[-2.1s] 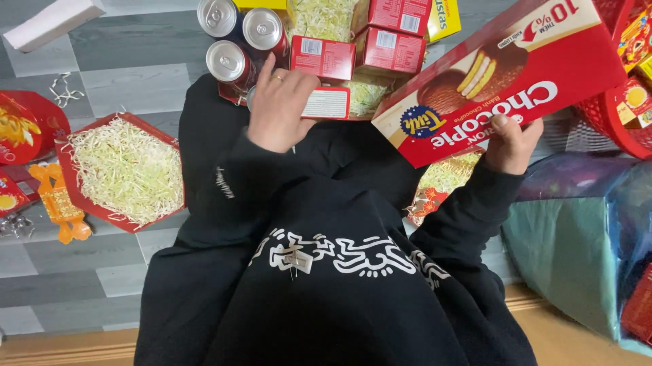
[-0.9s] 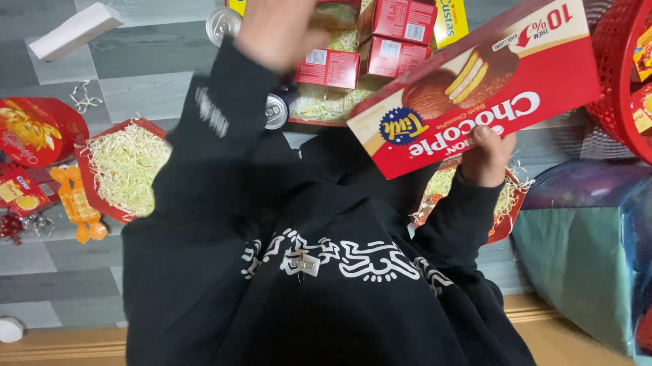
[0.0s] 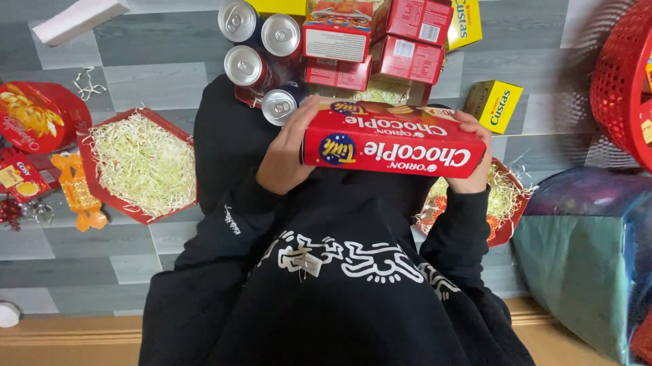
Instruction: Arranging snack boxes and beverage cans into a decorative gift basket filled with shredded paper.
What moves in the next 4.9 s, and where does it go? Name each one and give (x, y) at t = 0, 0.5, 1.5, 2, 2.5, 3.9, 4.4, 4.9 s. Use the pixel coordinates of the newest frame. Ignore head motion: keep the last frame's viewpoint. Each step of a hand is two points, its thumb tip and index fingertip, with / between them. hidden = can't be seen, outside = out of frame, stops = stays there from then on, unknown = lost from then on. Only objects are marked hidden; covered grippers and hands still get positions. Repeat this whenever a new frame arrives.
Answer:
large red ChocoPie box: (392, 140) (385, 111) (392, 102) (387, 92) (377, 99) (360, 96) (362, 102) (362, 104)
blue soda can: (282, 105) (282, 105) (278, 95) (274, 100) (250, 109) (235, 112) (236, 114) (256, 116)
left hand: (332, 143)/(321, 105) (307, 125)/(265, 83) (290, 112)/(267, 74) (284, 119)/(264, 80) (260, 129)/(224, 87) (247, 135)/(192, 97) (249, 131)/(193, 95) (269, 134)/(218, 92)
right hand: (435, 156)/(466, 127) (423, 147)/(456, 108) (431, 127)/(447, 91) (434, 127)/(443, 95) (431, 128)/(444, 91) (388, 126)/(396, 76) (391, 124)/(376, 90) (396, 102)/(397, 79)

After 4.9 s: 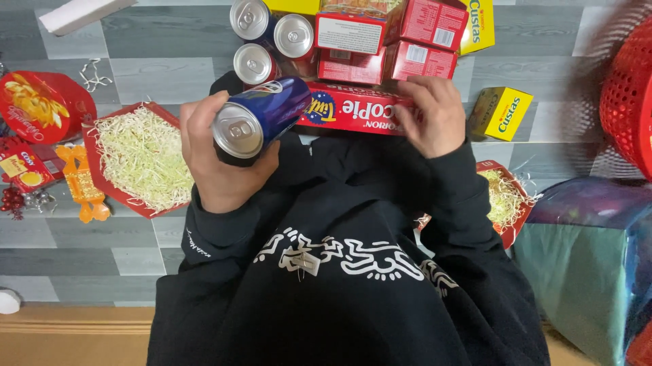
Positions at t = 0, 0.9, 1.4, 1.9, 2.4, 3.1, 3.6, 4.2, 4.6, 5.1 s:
large red ChocoPie box: (367, 109) (355, 108) (355, 108) (355, 108) (360, 107) (387, 77) (376, 81) (337, 142) (354, 132) (351, 104)
blue soda can: (260, 117) (302, 160) (352, 148) (392, 126) (457, 133) (541, 148) (477, 118) (441, 121) (427, 119) (406, 111)
left hand: (272, 136)/(223, 92) (326, 170)/(296, 129) (273, 123)/(254, 82) (293, 116)/(285, 92) (366, 138)/(396, 90) (351, 111)/(341, 57) (333, 112)/(334, 55) (320, 157)/(315, 123) (330, 146)/(324, 98) (333, 121)/(317, 64)
right hand: (400, 107)/(402, 84) (294, 164)/(302, 111) (324, 163)/(348, 111) (351, 136)/(392, 88) (404, 134)/(462, 98) (483, 143)/(559, 123) (430, 126)/(469, 97) (402, 127)/(444, 98) (396, 126)/(431, 100) (375, 123)/(404, 94)

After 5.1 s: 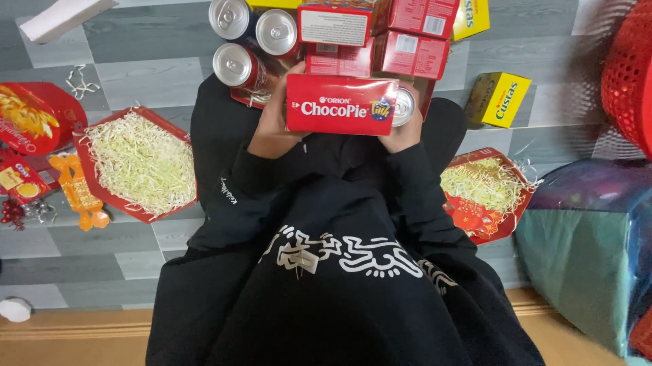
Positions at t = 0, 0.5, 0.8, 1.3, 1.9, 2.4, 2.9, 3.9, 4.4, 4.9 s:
large red ChocoPie box: (341, 104) (349, 106) (352, 96) (350, 113) (355, 85) (343, 115) (342, 123) (334, 137) stops
Marine Boy snack box: (335, 22) (335, 22) (335, 22) (335, 22) (335, 22) (335, 22) (335, 20) outside outside (494, 19)
blue soda can: (401, 106) (407, 116) (406, 111) (404, 109) (409, 102) (401, 107) (398, 88) stops
small red snack box: (338, 60) (338, 60) (338, 60) (338, 60) (338, 60) (338, 60) (338, 60) (360, 39) outside outside
left hand: (326, 121)/(305, 63) (325, 121)/(301, 77) (319, 114)/(299, 72) (316, 119)/(292, 79) (321, 116)/(313, 62) (321, 125)/(308, 64) (285, 106)/(297, 71) (345, 64)/(370, 18) outside (376, 15)/outside
right hand: (370, 119)/(399, 88) (370, 119)/(403, 90) (369, 115)/(404, 80) (373, 115)/(423, 76) (370, 117)/(392, 86) (384, 138)/(422, 82) (366, 69)/outside (510, 1)/outside (587, 15)/outside (565, 12)/outside

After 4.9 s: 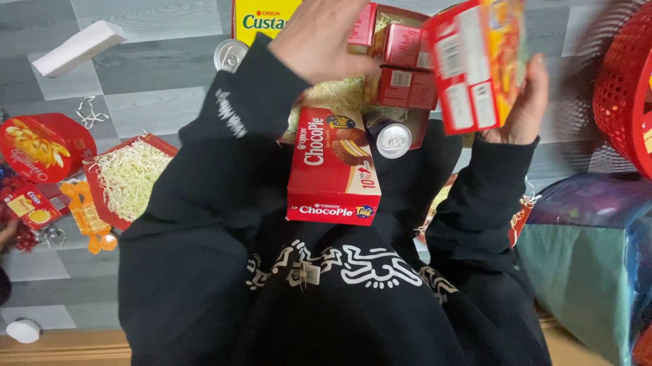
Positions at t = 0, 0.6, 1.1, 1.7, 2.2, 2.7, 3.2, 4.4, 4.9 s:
large red ChocoPie box: (334, 168) (334, 168) (333, 158) (350, 121) (343, 131) (341, 138) (344, 137) (344, 151) (342, 154)
Marine Boy snack box: (477, 66) (346, 110) (349, 98) (349, 83) (345, 96) (345, 96) (345, 96) (345, 96) (336, 102)
blue soda can: (389, 136) (389, 136) (389, 136) (395, 137) (398, 137) (396, 138) (400, 135) (398, 147) (398, 147)
left hand: (370, 63)/outside (349, 129)/(325, 93) (329, 116)/(337, 82) (320, 154)/(334, 87) (323, 155)/(323, 110) (327, 164)/(289, 76) (327, 154)/(299, 101) (321, 147)/(303, 102) (333, 145)/(302, 90)
right hand: (539, 62)/(498, 44) (352, 250)/(371, 212) (354, 190)/(345, 163) (358, 150)/(377, 101) (369, 145)/(389, 114) (366, 150)/(396, 111) (368, 148)/(394, 112) (380, 122)/(354, 70) (364, 124)/(351, 87)

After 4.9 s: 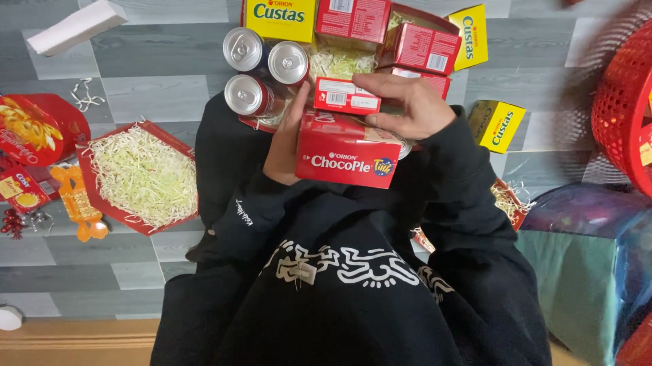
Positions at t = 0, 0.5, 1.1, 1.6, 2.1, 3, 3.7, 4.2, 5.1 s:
large red ChocoPie box: (348, 150) (354, 144) (356, 154) (355, 152) (354, 136) stops
Marine Boy snack box: (347, 97) (354, 84) stops
blue soda can: (405, 147) (405, 147) (403, 144) (404, 142) (407, 129) stops
red soda can: (249, 97) (249, 97) (249, 97) (249, 97) (249, 97) (249, 97) (255, 98) (403, 238) (460, 137)
left hand: (338, 141)/(308, 82) (341, 146)/(313, 86) (341, 156)/(326, 96) (334, 173)/(299, 87) (253, 134)/(252, 124) (234, 114)/(218, 106) (279, 104)/(246, 84) (363, 247)/(390, 212) (383, 195)/(394, 167)
right hand: (370, 121)/(359, 82) (403, 108)/(392, 64) (383, 161)/(393, 119) (382, 159)/(403, 110) (411, 161)/(434, 106) (430, 148)/(437, 134) (448, 147)/(457, 139) (391, 258)/(388, 212) (429, 134)/(480, 113)

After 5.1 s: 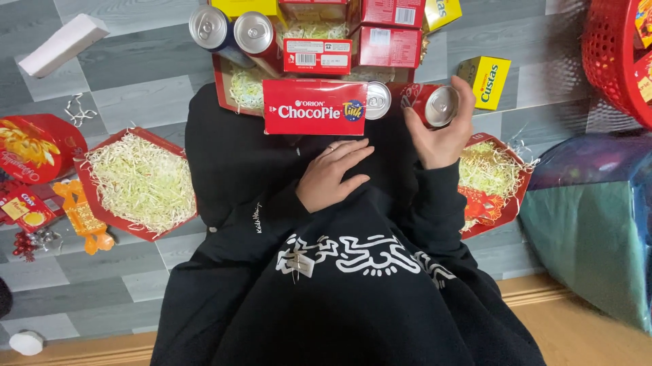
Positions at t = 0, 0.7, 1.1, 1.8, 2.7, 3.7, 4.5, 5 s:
large red ChocoPie box: (315, 107) (315, 107) (315, 107) (291, 109) (296, 111) (294, 111) stops
red soda can: (431, 104) (402, 101) stops
blue soda can: (216, 33) (216, 33) (216, 33) (216, 33) (205, 41) (217, 85) hidden hidden
red soda can: (258, 39) (258, 39) (258, 39) (258, 39) (258, 39) (258, 39) (261, 43) (237, 74)
left hand: (367, 177)/(374, 147) (368, 157)/(382, 129) (369, 163)/(384, 139) (239, 124)/(253, 127) (233, 64)/(191, 23) (243, 103)/(207, 62) (266, 67)/(263, 14) (242, 77)/(246, 47)
right hand: (407, 109)/(454, 79) (385, 115)/(409, 75) (386, 136)/(424, 69) (319, 133)/(310, 112) (333, 140)/(327, 111) (334, 140)/(325, 109) (335, 138)/(322, 108) (339, 136)/(324, 102)

